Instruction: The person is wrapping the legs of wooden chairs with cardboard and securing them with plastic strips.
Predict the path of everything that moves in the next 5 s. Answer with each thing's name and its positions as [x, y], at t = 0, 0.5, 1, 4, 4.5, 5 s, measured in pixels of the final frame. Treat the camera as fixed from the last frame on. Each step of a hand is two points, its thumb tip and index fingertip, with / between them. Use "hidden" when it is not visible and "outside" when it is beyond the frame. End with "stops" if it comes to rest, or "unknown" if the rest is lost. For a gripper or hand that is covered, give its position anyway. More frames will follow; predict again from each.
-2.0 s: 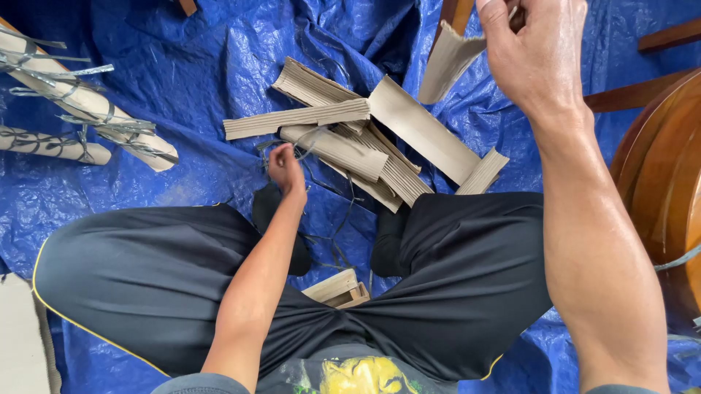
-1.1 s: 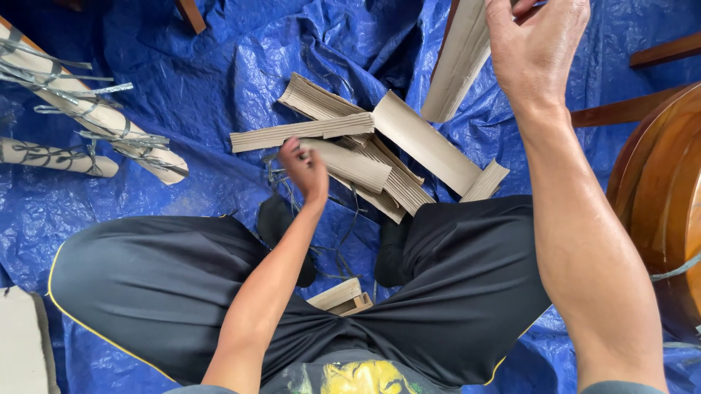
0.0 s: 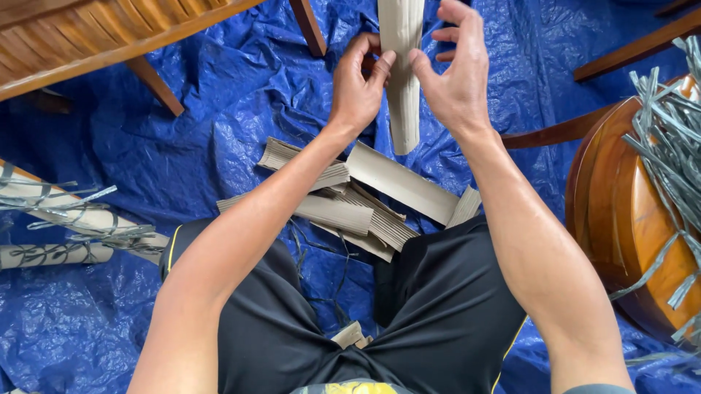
long corrugated cardboard sleeve: [402, 68] [397, 72] [397, 72] hidden hidden [395, 110]
gray plastic strip: hidden hidden hidden [270, 228] [274, 225] [289, 222]
left hand: [395, 52]/[390, 54] [391, 47]/[386, 42] [387, 37]/[386, 31] [291, 240]/[290, 229] [300, 231]/[298, 234] [303, 234]/[305, 232]
right hand: [413, 56]/[442, 6] [400, 66]/[420, 29] [397, 66]/[416, 28] unknown

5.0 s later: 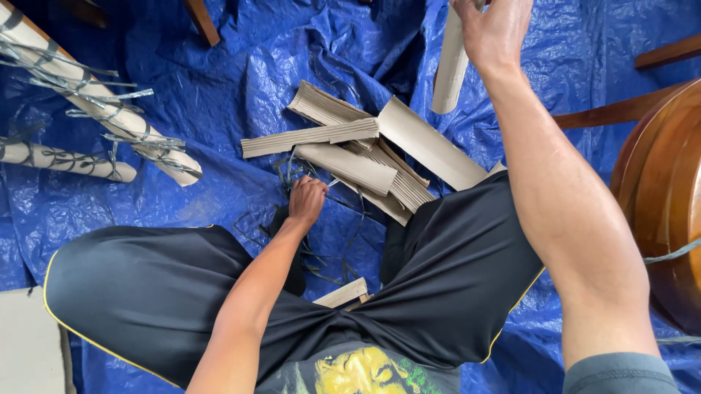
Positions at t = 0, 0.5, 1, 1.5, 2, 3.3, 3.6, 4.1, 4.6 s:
long corrugated cardboard sleeve: [452, 53] [476, 8] outside outside outside stops
gray plastic strip: [312, 178] [430, 54] outside outside outside outside outside outside outside
left hand: [324, 193]/[326, 192] [423, 66]/[421, 62] outside outside outside outside outside outside outside

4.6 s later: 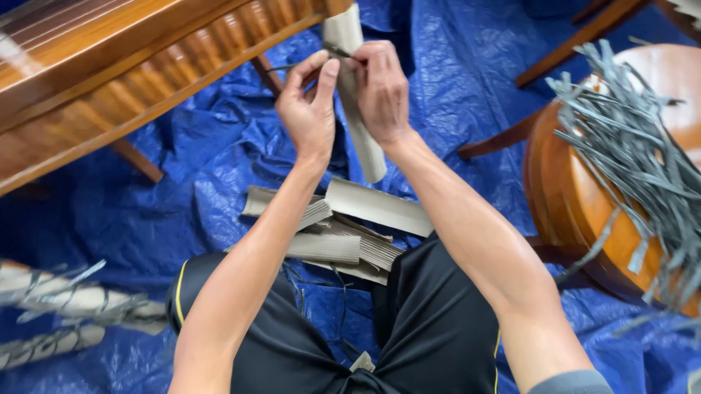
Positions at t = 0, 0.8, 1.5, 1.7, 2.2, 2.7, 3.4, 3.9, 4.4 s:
gray plastic strip: [335, 51] [346, 52] [342, 60] [349, 55] [368, 71] [362, 49] [379, 45] [359, 45] [362, 39]
left hand: [331, 67]/[325, 56] [363, 82]/[356, 58] [319, 54]/[325, 27] [343, 75]/[345, 48] [347, 50]/[348, 70] [321, 49]/[328, 51] [315, 47]/[320, 47] [335, 60]/[336, 62] [362, 52]/[356, 45]
right hand: [354, 61]/[360, 57] [356, 63]/[356, 48] [355, 54]/[343, 61] [355, 57]/[346, 63] [354, 64]/[354, 52] [372, 40]/[376, 42] [380, 41]/[381, 53] [361, 40]/[363, 47] [358, 59]/[357, 51]

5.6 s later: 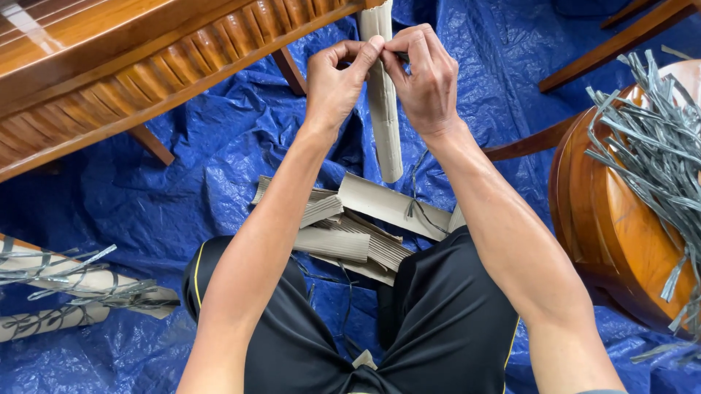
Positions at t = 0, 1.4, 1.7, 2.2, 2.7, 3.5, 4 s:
gray plastic strip: [381, 47] hidden hidden [396, 49] stops
gray plastic strip: [415, 202] [415, 202] [413, 197] [413, 203] [424, 198] [423, 125] [436, 85]
left hand: [380, 41]/[379, 57] [381, 201]/[382, 189] [408, 214]/[408, 196] [418, 212]/[409, 195] [423, 189]/[423, 186] [400, 129]/[396, 123] [359, 71]/[362, 70]
right hand: [380, 48]/[394, 47] [472, 99]/[474, 101] [497, 130]/[506, 127] [504, 130]/[515, 132] [473, 132]/[490, 132] [404, 145]/[410, 145] [457, 76]/[453, 79]

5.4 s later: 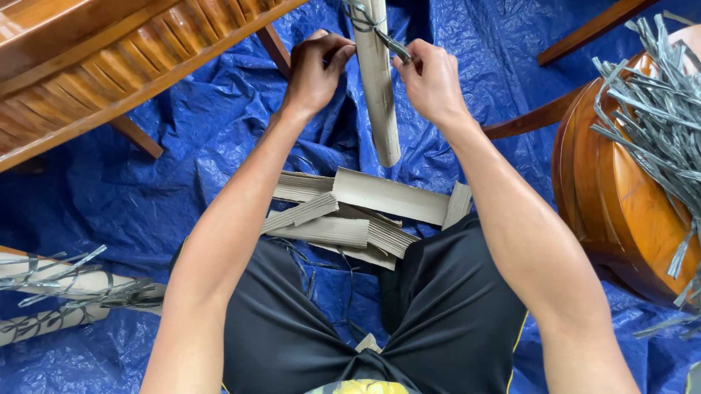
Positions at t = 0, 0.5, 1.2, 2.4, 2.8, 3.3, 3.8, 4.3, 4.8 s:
gray plastic strip: [394, 48] [390, 71] [395, 89] [368, 89] [365, 96] [369, 77] [366, 92] [367, 104] [381, 95]
left hand: [352, 47]/[350, 46] [348, 67]/[339, 79] [347, 84]/[343, 92] [364, 91]/[363, 108] [363, 88]/[359, 108] [381, 106]/[369, 114] [348, 55]/[349, 76] [362, 81]/[356, 82] [371, 72]/[376, 95]
right hand: [396, 58]/[403, 64] [397, 108]/[402, 118] [384, 117]/[391, 125] [352, 121]/[360, 120] [379, 90]/[378, 86] [381, 76]/[383, 70] [377, 86]/[375, 83] [377, 88]/[373, 80] [383, 89]/[386, 84]

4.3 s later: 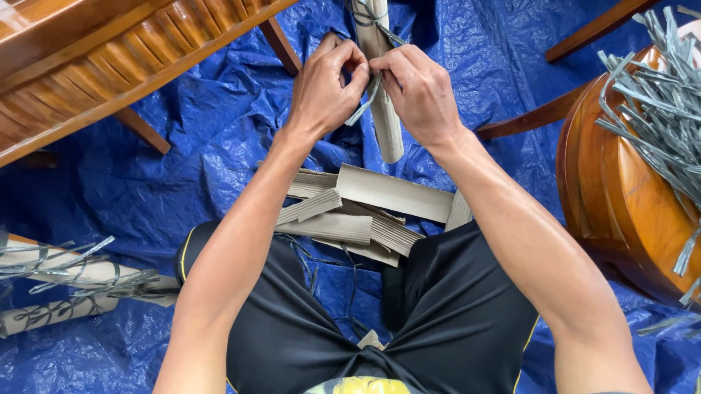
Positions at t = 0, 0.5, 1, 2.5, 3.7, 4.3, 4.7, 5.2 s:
gray plastic strip: [370, 88] [385, 79] [386, 55] [365, 61] [359, 46] [351, 48] [364, 51] [368, 59]
left hand: [365, 66]/[360, 67] [375, 57]/[379, 81] [347, 55]/[348, 55] [336, 54]/[341, 60] [366, 56]/[366, 54] [363, 51]/[362, 51] [374, 68]/[367, 71] [357, 42]/[362, 37]
right hand: [381, 72]/[377, 63] [386, 73]/[390, 67] [403, 54]/[411, 61] [370, 94]/[373, 88] [376, 43]/[378, 47] [374, 60]/[376, 55] [378, 49]/[380, 41] [375, 58]/[383, 59]

